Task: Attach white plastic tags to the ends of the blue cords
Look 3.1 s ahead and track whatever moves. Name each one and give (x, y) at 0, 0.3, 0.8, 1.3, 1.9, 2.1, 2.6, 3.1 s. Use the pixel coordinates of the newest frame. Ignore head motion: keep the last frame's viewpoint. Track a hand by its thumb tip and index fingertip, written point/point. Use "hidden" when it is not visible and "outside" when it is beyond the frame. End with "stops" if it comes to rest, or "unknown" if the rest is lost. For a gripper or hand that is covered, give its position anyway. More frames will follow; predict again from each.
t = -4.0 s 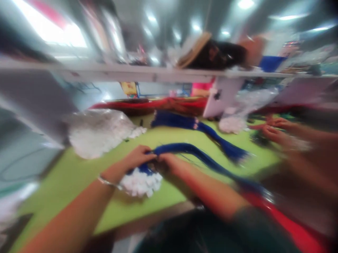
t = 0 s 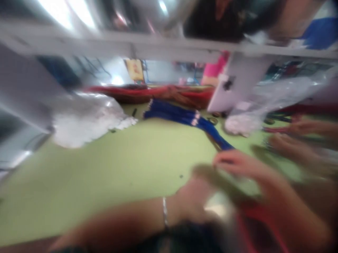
blue cord bundle with metal tips: (174, 117) (174, 117) (168, 122) (170, 133) stops
left hand: (219, 218)/(221, 188) (195, 202)/(202, 191) (149, 172)/(154, 172) (153, 169)/(157, 171) stops
right hand: (207, 151)/(205, 153) (184, 121)/(184, 118) (187, 128)/(188, 128) (190, 121)/(191, 122) (189, 111)/(188, 112) (211, 119)/(214, 120) (213, 124)/(214, 124) (211, 123)/(215, 127)

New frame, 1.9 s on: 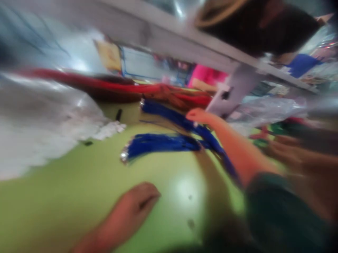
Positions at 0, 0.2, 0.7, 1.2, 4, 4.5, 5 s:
blue cord bundle with metal tips: hidden hidden hidden hidden (189, 216) (190, 197) (194, 221)
left hand: (154, 200)/(159, 201) (154, 199)/(158, 199) (154, 199)/(157, 199) (155, 198)/(158, 200) (147, 252)/(159, 218) (159, 217)/(166, 168) (152, 237)/(158, 221)
right hand: (186, 119)/(185, 119) (208, 128)/(209, 128) (210, 133)/(210, 132) (211, 133)/(215, 137) unknown

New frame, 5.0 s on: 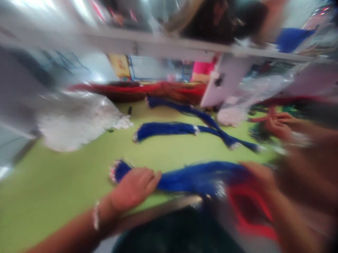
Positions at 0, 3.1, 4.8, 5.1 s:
blue cord bundle with metal tips: (187, 179) (172, 145) (183, 139) (183, 139)
left hand: (155, 181)/(160, 176) (127, 134)/(128, 136) (100, 122)/(94, 120) (100, 127)/(98, 123)
right hand: (246, 170)/(237, 165) (193, 150)/(187, 145) (152, 147)/(148, 147) (152, 150)/(151, 152)

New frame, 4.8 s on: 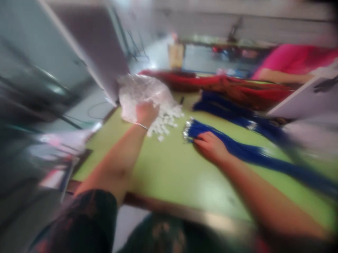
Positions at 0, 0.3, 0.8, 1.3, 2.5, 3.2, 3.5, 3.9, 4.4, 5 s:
small white plastic tag: hidden hidden hidden (194, 137) (198, 144) (191, 159) stops
small white plastic tag: hidden hidden hidden hidden hidden hidden hidden (187, 136) (190, 143) (191, 151)
left hand: (159, 105)/(154, 102) (160, 109)/(158, 105) (164, 139)/(165, 142) (190, 136)/(190, 137) (194, 146)/(192, 146) (189, 158)/(188, 160) (171, 135)/(175, 135) (187, 141)/(189, 138) (191, 145)/(193, 140) (191, 152)/(189, 152)
right hand: (198, 143)/(194, 142) (198, 147)/(195, 148) (189, 143)/(187, 143) (200, 139)/(198, 140) (198, 147)/(197, 151) (192, 143)/(189, 143) (192, 144)/(190, 146) (199, 141)/(197, 143) (196, 145)/(194, 146) (196, 150)/(197, 154)

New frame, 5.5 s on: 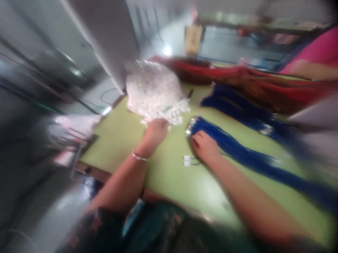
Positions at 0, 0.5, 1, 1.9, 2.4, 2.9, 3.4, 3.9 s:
small white plastic tag: hidden hidden (194, 134) (194, 142) (189, 157) stops
left hand: (169, 124)/(169, 127) (174, 126)/(175, 121) (191, 137)/(191, 135) (191, 145)/(191, 144) (186, 145)/(184, 148) (173, 127)/(176, 125) (191, 134)/(192, 135) (192, 137)/(193, 137)
right hand: (194, 141)/(191, 141) (194, 136)/(193, 137) (198, 141)/(194, 142) (195, 148)/(197, 154) (191, 139)/(189, 139) (197, 142)/(194, 140) (199, 143)/(196, 145) (200, 142)/(197, 145)

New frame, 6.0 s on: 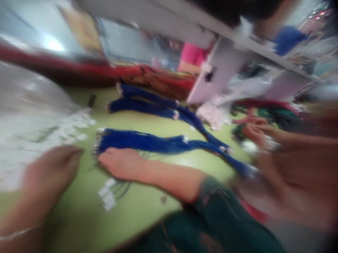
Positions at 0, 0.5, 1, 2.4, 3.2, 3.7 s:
small white plastic tag: hidden (87, 161) (87, 164) (87, 186) stops
right hand: (105, 163)/(106, 164) (109, 156)/(106, 159) (109, 159)/(112, 165) (104, 168)/(108, 169) (107, 159)/(107, 165) (105, 164)/(105, 168)

